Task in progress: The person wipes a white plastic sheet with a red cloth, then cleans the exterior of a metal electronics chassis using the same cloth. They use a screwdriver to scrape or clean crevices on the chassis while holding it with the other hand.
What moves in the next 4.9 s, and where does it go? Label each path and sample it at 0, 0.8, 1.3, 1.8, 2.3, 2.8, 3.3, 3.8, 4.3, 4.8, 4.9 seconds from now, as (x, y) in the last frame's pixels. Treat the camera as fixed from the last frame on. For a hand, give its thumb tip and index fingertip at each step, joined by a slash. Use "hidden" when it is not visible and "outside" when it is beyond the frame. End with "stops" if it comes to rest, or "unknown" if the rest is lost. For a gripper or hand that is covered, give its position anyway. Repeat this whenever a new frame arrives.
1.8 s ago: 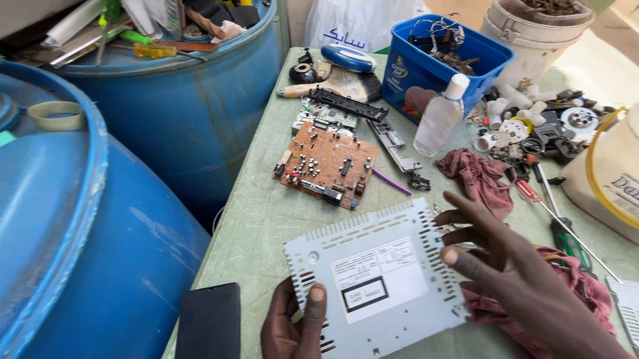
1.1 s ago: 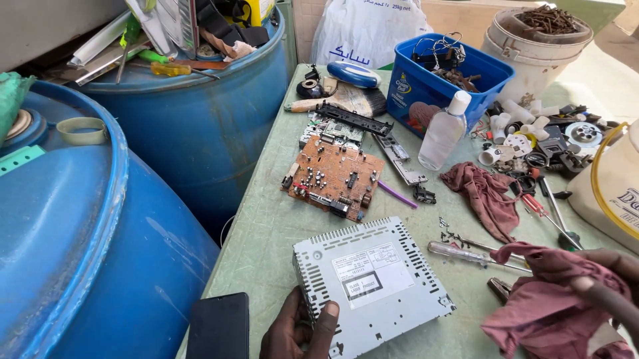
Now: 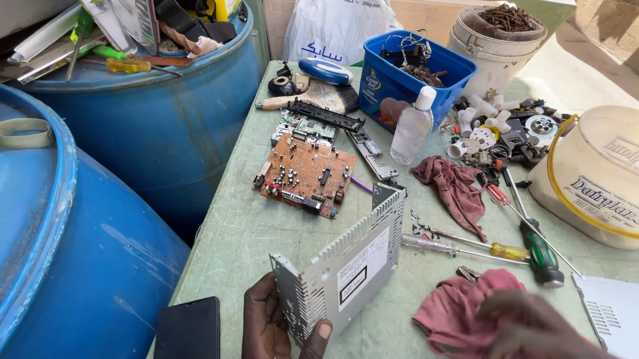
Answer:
silver metal electronics chassis: (344, 267) (358, 275) (340, 272) (329, 279) (326, 287) (319, 299) (316, 273) (321, 283) (320, 285) (324, 281) (329, 289)
pinkish-red cloth: (467, 311) (460, 327) (469, 318) (391, 308) (378, 345) (374, 289) (330, 313) (332, 343) (355, 319) (378, 313) (392, 345)
left hand: (328, 321)/(282, 274) (324, 318)/(296, 280) (311, 306)/(288, 289) (334, 342)/(270, 296) outside/(285, 306) outside/(252, 300) (357, 352)/(239, 287) (349, 354)/(240, 286) (347, 345)/(248, 285) (351, 345)/(249, 282) (350, 346)/(251, 281)
right hand: outside/(488, 347) (467, 358)/(452, 285) (482, 302)/(447, 286) (391, 286)/(383, 262) (368, 310)/(351, 303) (367, 242)/(361, 217) (288, 313)/(274, 308) (306, 334)/(295, 334) (349, 293)/(344, 283) (378, 280)/(367, 271) (397, 303)/(378, 288)

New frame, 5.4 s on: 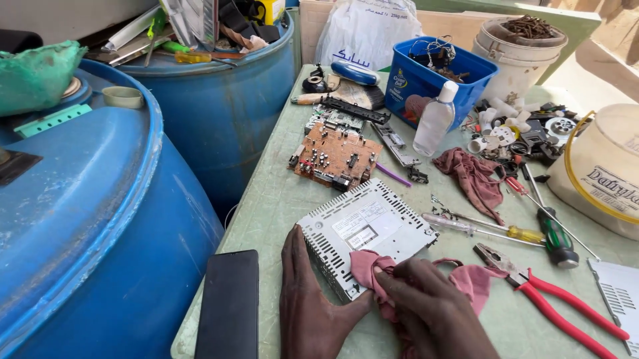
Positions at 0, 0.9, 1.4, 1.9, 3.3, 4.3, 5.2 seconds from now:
silver metal electronics chassis: (365, 235) (381, 226) (375, 220) (381, 223) (384, 233) (377, 236) (381, 240)
pinkish-red cloth: (414, 289) (458, 289) (427, 284) (480, 294) (427, 281) (417, 289) (423, 266)
left hand: (376, 289)/(298, 226) (397, 298)/(330, 225) (386, 281)/(329, 225) (326, 242)/(317, 225) (374, 304)/(340, 244) (381, 310)/(339, 247) (353, 319)/(318, 248)
right hand: (394, 294)/(377, 274) (462, 255)/(470, 236) (413, 256)/(413, 250) (448, 265)/(448, 225) (379, 263)/(368, 261) (384, 283)/(349, 259) (372, 287)/(344, 271)

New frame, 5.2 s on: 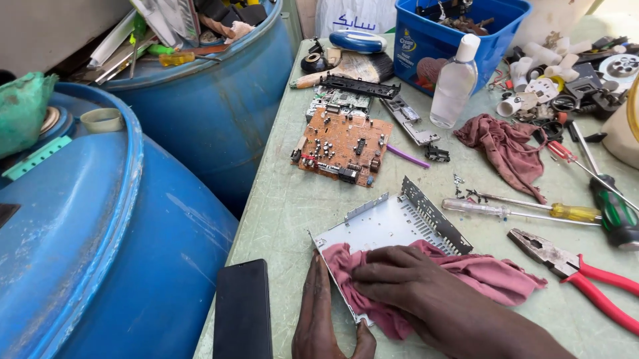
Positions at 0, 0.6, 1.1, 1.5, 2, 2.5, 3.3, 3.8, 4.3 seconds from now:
silver metal electronics chassis: (387, 242) (393, 245) (396, 250) (397, 257) (399, 246) (359, 223) (358, 219) (355, 222) (354, 216)
pinkish-red cloth: (429, 281) (430, 287) (445, 308) (540, 289) (509, 302) (513, 303) (466, 275) (487, 279) (464, 277)
left hand: (363, 330)/(318, 258) (365, 314)/(323, 259) (372, 323)/(315, 253) (376, 295)/(319, 239) (395, 264)/(328, 197) (345, 249)/(344, 273) (345, 245)/(345, 257) (342, 247)/(345, 248) (347, 250)/(343, 234)
right hand: (369, 311)/(341, 289) (372, 306)/(336, 280) (438, 308)/(388, 295) (577, 260)/(545, 232) (482, 276)/(469, 271) (504, 264)/(491, 251) (526, 247)/(487, 225) (490, 216)/(472, 207) (584, 177)/(587, 172)

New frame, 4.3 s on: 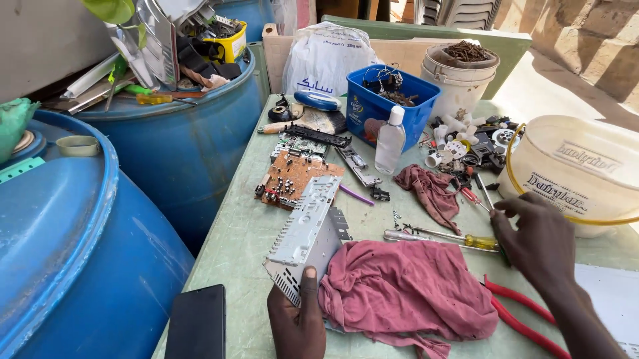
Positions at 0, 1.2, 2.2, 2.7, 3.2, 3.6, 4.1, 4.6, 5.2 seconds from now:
pinkish-red cloth: (404, 291) (411, 282) (411, 294) (412, 288) stops
red-handled screwdriver: (489, 210) (386, 316) (422, 325) (441, 330) (401, 305) (374, 303) (366, 307) (377, 308) (395, 315)
left hand: (307, 271)/(303, 258) (323, 288)/(312, 275) (318, 288)/(311, 280) (315, 288)/(308, 280) (316, 289)/(310, 290) (316, 289)/(308, 282) (316, 290)/(310, 280) (309, 287)/(305, 277) (315, 289)/(315, 282)
right hand: (486, 212)/(489, 208) (372, 301)/(362, 296) (373, 350)/outside (430, 318)/(415, 316) (384, 290)/(369, 292) (362, 294)/(354, 298) (356, 299)/(351, 305) (366, 301)/(358, 313) (380, 300)/(370, 315)

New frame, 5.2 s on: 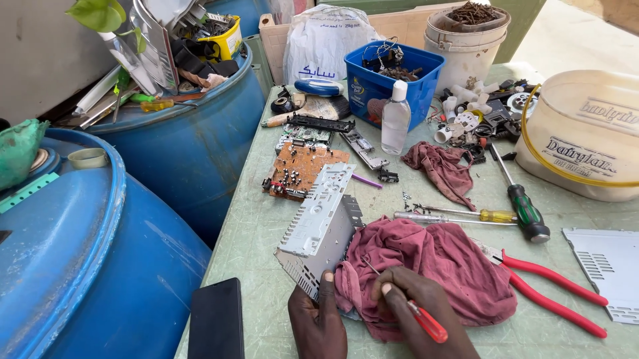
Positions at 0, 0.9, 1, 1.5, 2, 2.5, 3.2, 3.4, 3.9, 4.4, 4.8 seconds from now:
silver metal electronics chassis: (321, 233) (321, 235) (317, 237) (314, 236) (314, 237) (311, 237) (315, 241) (311, 242) (329, 230) (343, 230) (340, 229)
red-handled screwdriver: (404, 299) (393, 284) (390, 274) (388, 258) (388, 260) (387, 254) (416, 271) (423, 292) (396, 341) (404, 318) (403, 320)
left hand: (326, 277)/(328, 271) (326, 278)/(317, 267) (327, 278)/(316, 268) (324, 276)/(313, 267) (325, 276)/(316, 271) (323, 275)/(314, 267) (319, 274)/(317, 270) (319, 274)/(315, 266) (332, 277)/(333, 258) (340, 278)/(349, 259) (339, 278)/(346, 259)
right hand: (391, 285)/(382, 300) (378, 269)/(367, 283) (378, 261)/(364, 275) (373, 246)/(358, 263) (374, 245)/(360, 263) (376, 240)/(361, 260) (398, 267)/(377, 245) (399, 278)/(380, 297) (377, 341)/(371, 351) (384, 318)/(376, 345) (380, 314)/(374, 345)

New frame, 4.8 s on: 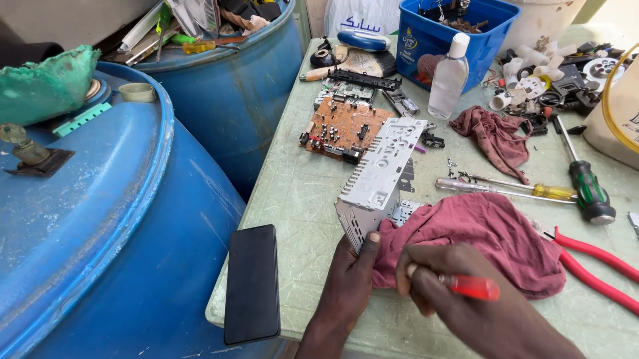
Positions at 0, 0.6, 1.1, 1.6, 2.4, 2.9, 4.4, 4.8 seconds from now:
silver metal electronics chassis: (379, 185) (377, 188) (376, 186) (376, 189) (364, 194) (365, 194) (372, 195) (377, 200)
pinkish-red cloth: (469, 242) (469, 249) (470, 246) (471, 250) (465, 242) (452, 238) (469, 233) (481, 229)
red-handled screwdriver: (439, 278) (440, 232) (444, 243) (442, 232) (499, 207) (506, 263) (538, 256) (442, 239)
left hand: (375, 233)/(380, 217) (377, 233)/(382, 211) (375, 233)/(382, 214) (376, 232)/(383, 218) (367, 231)/(363, 216) (366, 231)/(363, 217) (368, 232)/(366, 225) (370, 233)/(368, 233)
right hand: (416, 270)/(406, 299) (405, 221)/(426, 250) (398, 241)/(400, 266) (400, 231)/(401, 255) (460, 190)/(450, 215) (452, 247)/(431, 247) (496, 243)/(471, 214) (439, 241)/(413, 232)

